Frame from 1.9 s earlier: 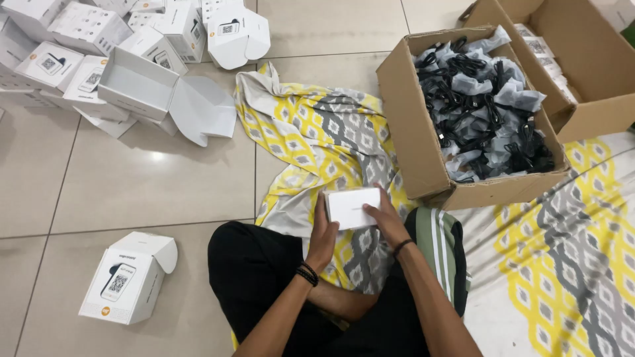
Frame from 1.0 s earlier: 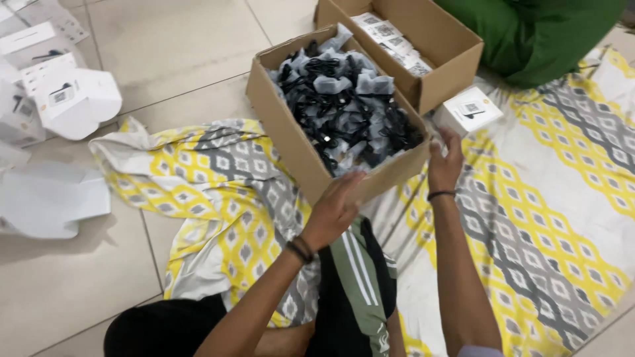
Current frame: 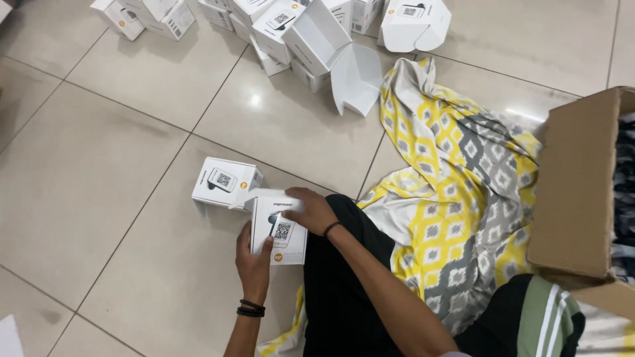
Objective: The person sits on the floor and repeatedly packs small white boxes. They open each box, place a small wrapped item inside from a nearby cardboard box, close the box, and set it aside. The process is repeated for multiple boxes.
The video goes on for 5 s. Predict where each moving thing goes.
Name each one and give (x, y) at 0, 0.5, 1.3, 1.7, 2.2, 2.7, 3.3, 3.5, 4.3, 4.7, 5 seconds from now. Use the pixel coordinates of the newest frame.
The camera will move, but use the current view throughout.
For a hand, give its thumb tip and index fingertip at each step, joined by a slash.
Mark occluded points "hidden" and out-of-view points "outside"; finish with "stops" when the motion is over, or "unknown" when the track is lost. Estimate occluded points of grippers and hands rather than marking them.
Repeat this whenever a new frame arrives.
white product box: (278, 228) (441, 252) (480, 231) (462, 233) (460, 232) (463, 243) (459, 236) (458, 237) (463, 230) (459, 228) (459, 228)
white cardboard insert: hidden hidden hidden (462, 244) (461, 246) (484, 195) (392, 181) stops
left hand: (270, 238)/(255, 224) (462, 220)/(461, 213) (471, 262)/(480, 253) (528, 179)/(543, 154) (461, 244)/(474, 228) (482, 199)/(487, 171) (466, 235)/(471, 220) (473, 238)/(475, 226) (546, 244)/(539, 239) outside (606, 233)/(599, 232)
right hand: (284, 216)/(288, 193) (461, 258)/(455, 239) (490, 272)/(482, 259) (454, 280)/(451, 275) (454, 284)/(454, 279) (458, 281)/(461, 276) (471, 279)/(477, 272) (473, 277)/(476, 279) outside outside outside

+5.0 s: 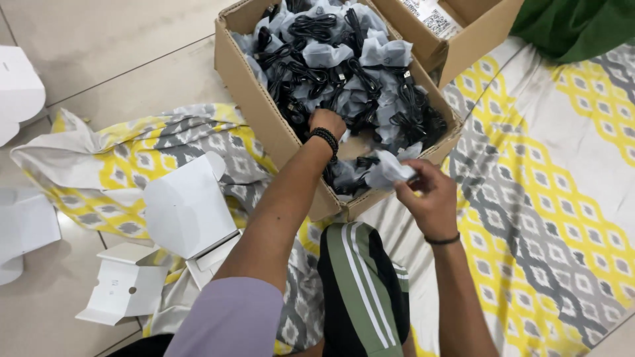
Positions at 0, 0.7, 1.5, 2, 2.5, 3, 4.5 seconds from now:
white product box: (210, 248) (210, 248) (210, 248) (210, 248) (225, 258) (228, 259) (223, 270)
white cardboard insert: (123, 288) (123, 288) (123, 288) (123, 288) (123, 288) (123, 288) (215, 284)
coiled black cable: hidden (212, 286) (201, 300) (201, 300) hidden hidden hidden
small plastic-wrapped item: (389, 171) (274, 286) (218, 331) (228, 304) (229, 265) (221, 274) hidden
left hand: (328, 132)/(326, 132) (204, 289)/(199, 293) (200, 327)/(203, 327) (202, 316)/(198, 307) (214, 301)/(200, 277) (215, 319)/(207, 289) (208, 320)/(189, 302)
right hand: (399, 182)/(402, 169) (283, 295)/(270, 275) (238, 352)/(237, 313) (239, 307)/(242, 296) (234, 255)/(238, 260) (229, 276)/(232, 257) (248, 285)/(248, 263)

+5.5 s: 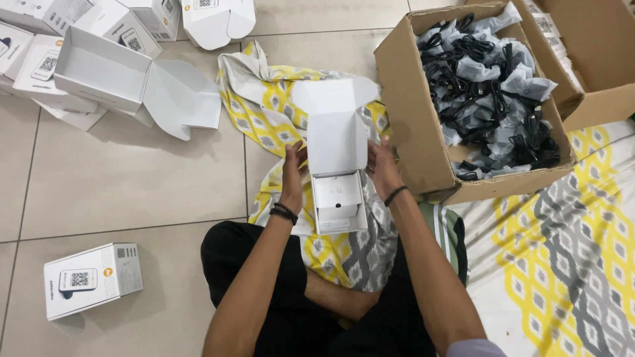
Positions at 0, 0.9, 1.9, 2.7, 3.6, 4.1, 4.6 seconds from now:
white product box: (338, 188) (338, 216) (371, 219) outside hidden hidden hidden
white product box: (92, 281) (92, 281) (92, 281) hidden (71, 282) (152, 213) (327, 192)
left hand: (289, 146)/(302, 143) (323, 216)/(310, 202) (349, 223)/(330, 192) (552, 180)/(557, 147) (48, 307)/(3, 329) (134, 247)/(119, 241) (299, 213)/(298, 205)
right hand: (386, 138)/(360, 143) (364, 208)/(358, 199) (388, 223)/(394, 198) (600, 188)/(629, 174) (105, 287)/(120, 260) (187, 196)/(193, 182) (364, 171)/(364, 159)

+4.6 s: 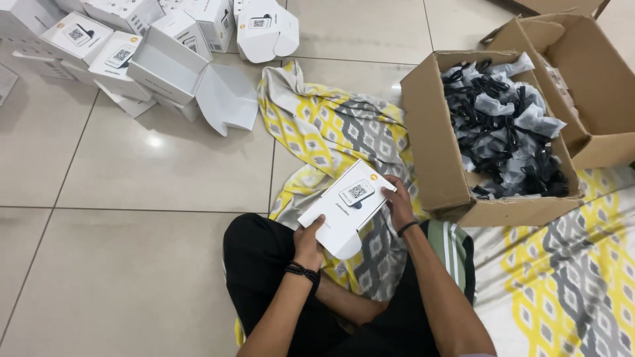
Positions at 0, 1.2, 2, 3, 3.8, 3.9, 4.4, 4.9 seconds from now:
white product box: (349, 203) (376, 200) (375, 207) (377, 200) stops
white cardboard insert: hidden (381, 208) (385, 175) (302, 185) stops
coiled black cable: hidden hidden hidden hidden (568, 208) (571, 227) (463, 207) (380, 201)
small plastic-wrapped item: hidden hidden hidden hidden hidden hidden (459, 160) (347, 204)
left hand: (322, 218)/(320, 212) (390, 178)/(386, 155) (367, 185)/(367, 153) (393, 213)/(394, 201) (480, 188)/(475, 189) (479, 189)/(476, 189) (451, 165)/(449, 160) (353, 210)/(354, 204)
right hand: (384, 189)/(385, 179) (376, 245)/(372, 238) (382, 246)/(379, 241) (443, 193)/(445, 192) (578, 214)/(578, 207) (582, 233)/(582, 227) (474, 213)/(475, 206) (390, 202)/(392, 194)

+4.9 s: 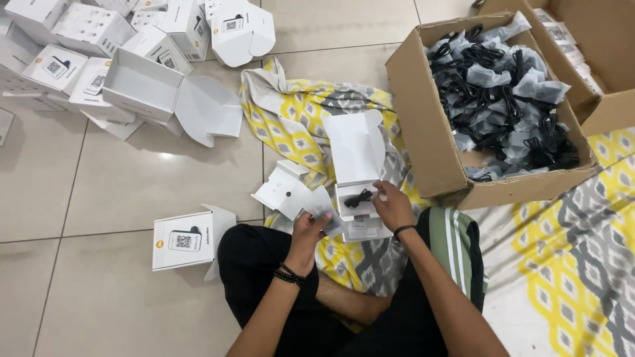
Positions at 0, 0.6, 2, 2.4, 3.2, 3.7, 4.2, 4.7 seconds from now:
white cardboard insert: (284, 190) (284, 190) (284, 190) (284, 190) (276, 189) (346, 203) (356, 204) (358, 198)
small plastic-wrapped item: (321, 209) (353, 221) (357, 216) (357, 205) (352, 199) hidden hidden hidden
left hand: (328, 215)/(330, 207) (349, 205)/(351, 208) (340, 217)/(343, 195) (343, 218)/(340, 193) (289, 217)/(257, 208) (326, 225)/(317, 201) (342, 224)/(332, 197) (349, 217)/(345, 190)
right hand: (372, 198)/(373, 188) (355, 238)/(362, 210) (359, 212)/(358, 213) (359, 202)/(357, 208) (298, 183)/(297, 164) (368, 207)/(373, 192) (377, 212)/(383, 195) (374, 224)/(387, 190)

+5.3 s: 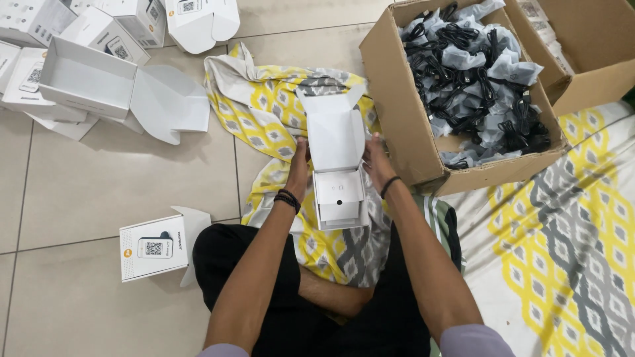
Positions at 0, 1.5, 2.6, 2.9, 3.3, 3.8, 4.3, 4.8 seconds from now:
white product box: (338, 188) (343, 203) (620, 138) (604, 145) stops
white product box: (159, 247) (159, 247) (159, 247) (159, 247) (159, 247) (140, 213) (316, 190) (321, 188)
left hand: (300, 139)/(311, 139) (296, 198)/(314, 185) (573, 202)/(589, 168) (393, 238)/(396, 216) (166, 290)/(148, 284) (142, 239)/(140, 234) (296, 220)/(291, 212) (294, 218)/(302, 214)
right hand: (378, 134)/(359, 141) (377, 199)/(365, 185) outside (499, 158)/(509, 140) (185, 224)/(181, 202) (168, 225)/(165, 199) (342, 219)/(353, 197) (321, 231)/(322, 208)

